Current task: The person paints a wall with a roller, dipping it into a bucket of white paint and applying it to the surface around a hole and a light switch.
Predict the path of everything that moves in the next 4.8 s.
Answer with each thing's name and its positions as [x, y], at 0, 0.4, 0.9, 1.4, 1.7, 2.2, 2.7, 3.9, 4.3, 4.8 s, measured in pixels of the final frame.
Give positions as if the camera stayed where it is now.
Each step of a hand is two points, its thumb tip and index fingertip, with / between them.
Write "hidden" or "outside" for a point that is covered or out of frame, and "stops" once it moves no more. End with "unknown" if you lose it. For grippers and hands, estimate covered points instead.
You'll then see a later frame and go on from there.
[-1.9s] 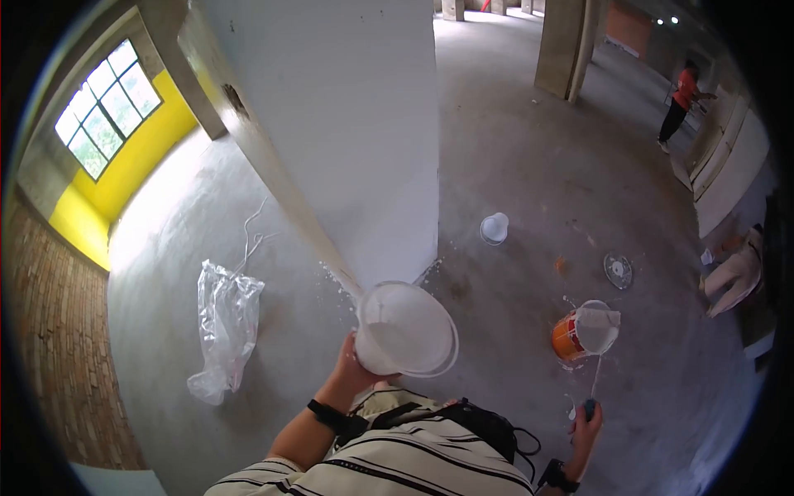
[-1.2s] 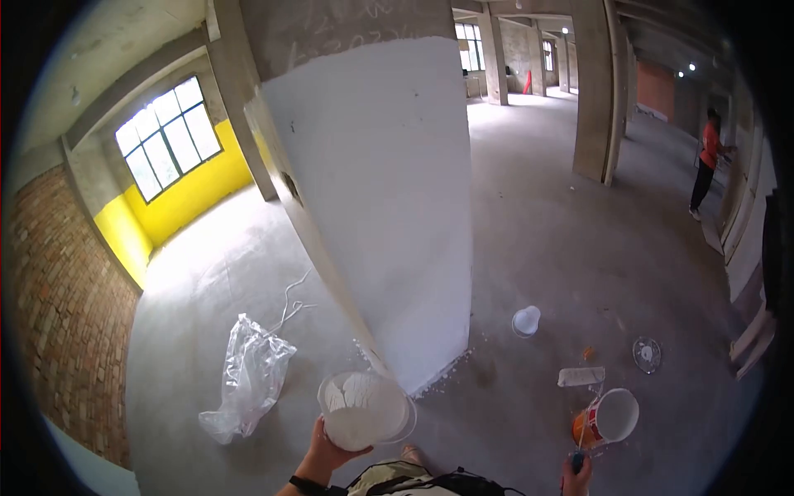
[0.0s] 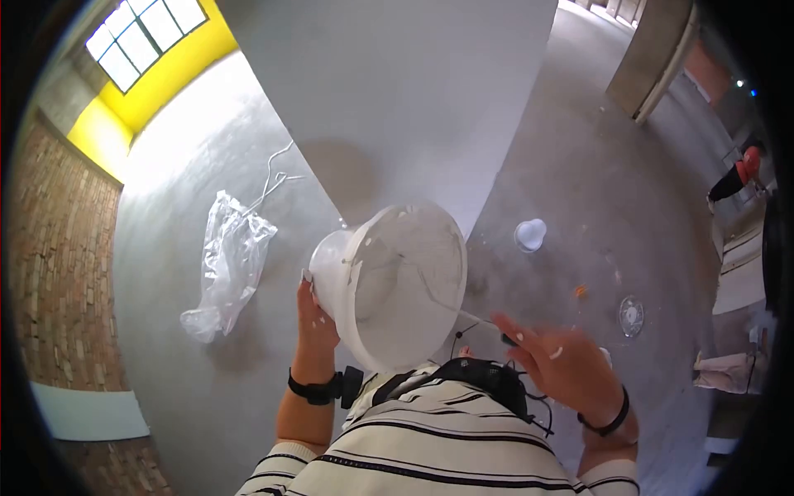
small white paint bucket: [391, 285] [397, 296] [390, 290] [399, 283] [398, 282] [399, 279] [403, 275] [414, 301] [399, 278] [379, 288]
paint roller with teal handle: [437, 301] [440, 291] [428, 311] [440, 294] [443, 294] [451, 304] [477, 268] [449, 303] [472, 276] [478, 209]
left hand: [303, 276]/[340, 257] [313, 284]/[346, 266] [318, 284]/[338, 254] [322, 284]/[348, 259] [329, 288]/[349, 259] [333, 283]/[349, 255] [330, 282]/[355, 253] [352, 300]/[394, 277] [343, 290]/[377, 261] [334, 310]/[357, 278]
right hand: [516, 356]/[504, 313] [517, 331]/[497, 293] [520, 331]/[500, 321] [537, 335]/[529, 304] [542, 323]/[528, 298] [558, 315]/[542, 293] [551, 323]/[541, 287] [530, 346]/[512, 310] [560, 318]/[538, 309] [556, 279]/[529, 264]

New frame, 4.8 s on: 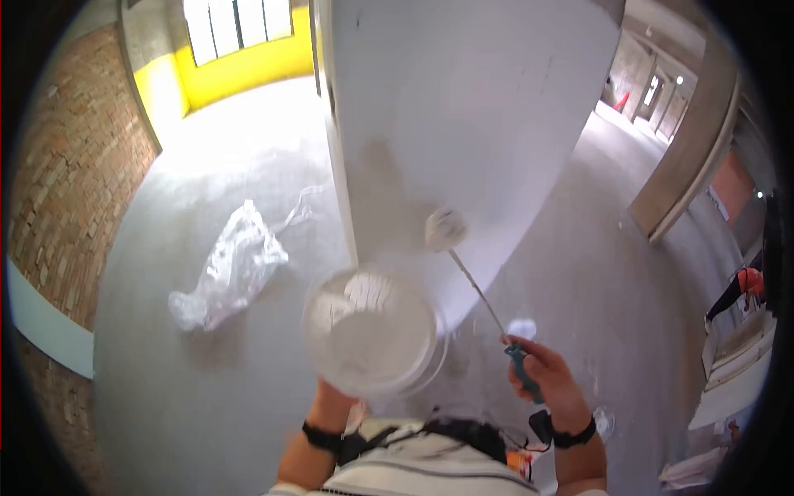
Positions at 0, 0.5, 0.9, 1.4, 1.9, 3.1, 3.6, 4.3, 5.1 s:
small white paint bucket: [372, 331] hidden hidden hidden hidden hidden [272, 350] stops
paint roller with teal handle: [474, 285] [469, 74] [444, 83] [440, 178] [431, 19] [437, 125] [404, 33] [401, 190] [433, 205]
right hand: [525, 355]/[506, 341] [475, 180]/[482, 151] [435, 167]/[450, 134] [446, 257]/[456, 223] [442, 114]/[450, 75] [431, 223]/[445, 184] [408, 128]/[421, 84] [406, 266]/[416, 229] [432, 288]/[441, 257]

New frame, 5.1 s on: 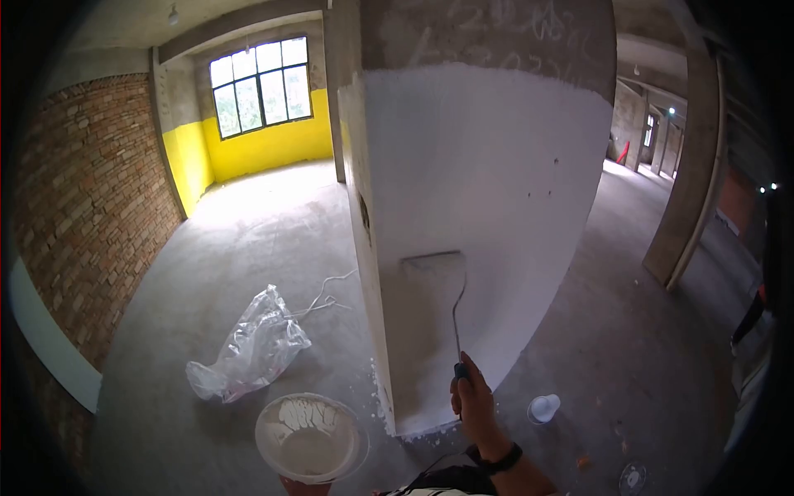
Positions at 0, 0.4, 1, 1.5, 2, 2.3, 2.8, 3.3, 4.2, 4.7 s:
small white paint bucket: [308, 438] [310, 437] [314, 435] [315, 433] [317, 432] [318, 432] [319, 432] [329, 434] [326, 436] [346, 432]
paint roller with teal handle: [455, 310] [483, 294] [476, 304] [487, 185] [473, 278] [481, 165] [468, 262] [464, 275] [476, 355] [483, 357]
left hand: [336, 463]/[320, 441] [338, 468]/[322, 446] [344, 458]/[327, 437] [343, 461]/[324, 438] [303, 452]/[316, 432] unknown
right hand: [456, 384]/[464, 355] [476, 367]/[487, 338] [481, 372]/[487, 344] [497, 282]/[504, 248] [479, 351]/[487, 320] [494, 261]/[503, 220] [474, 336]/[482, 306] [472, 349]/[479, 319] [479, 416]/[486, 392] [504, 424]/[503, 401]

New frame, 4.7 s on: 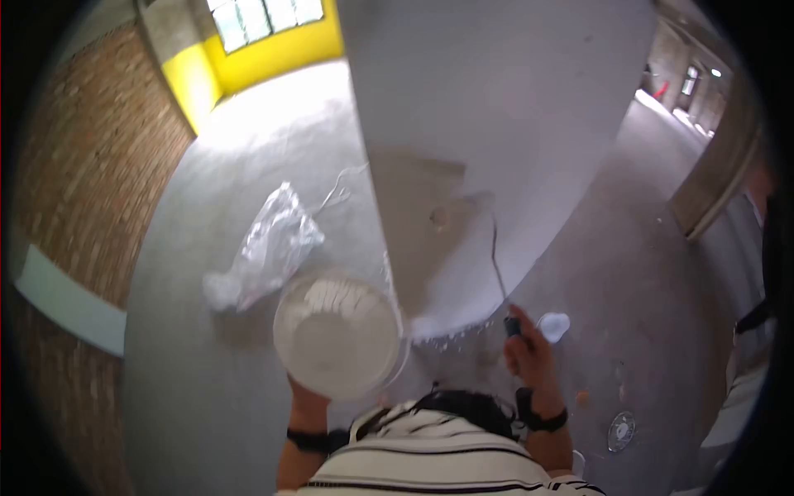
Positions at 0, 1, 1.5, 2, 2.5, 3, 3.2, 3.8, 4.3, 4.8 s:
small white paint bucket: [337, 335] [368, 348] [352, 320] [350, 321] [338, 328] [348, 325] [348, 326] [346, 326] stops
paint roller with teal handle: [494, 258] [406, 361] [409, 335] [535, 194] [509, 198] [553, 19] [541, 81] [503, 159] [504, 29] [479, 226]
left hand: [292, 340]/[315, 317] [301, 341]/[328, 327] [301, 329]/[326, 308] [304, 328]/[324, 304] [336, 355]/[323, 329] [337, 352]/[333, 324] [323, 347]/[331, 326] [299, 344]/[327, 328] [318, 349]/[326, 320] [299, 337]/[327, 318]
right hand: [509, 343]/[512, 314] [453, 396]/[441, 370] [483, 377]/[463, 361] [530, 289]/[535, 256] [506, 271]/[518, 242] [554, 128]/[565, 86] [540, 177]/[558, 138] [502, 244]/[512, 208] [505, 137]/[520, 87] [481, 297]/[488, 267]

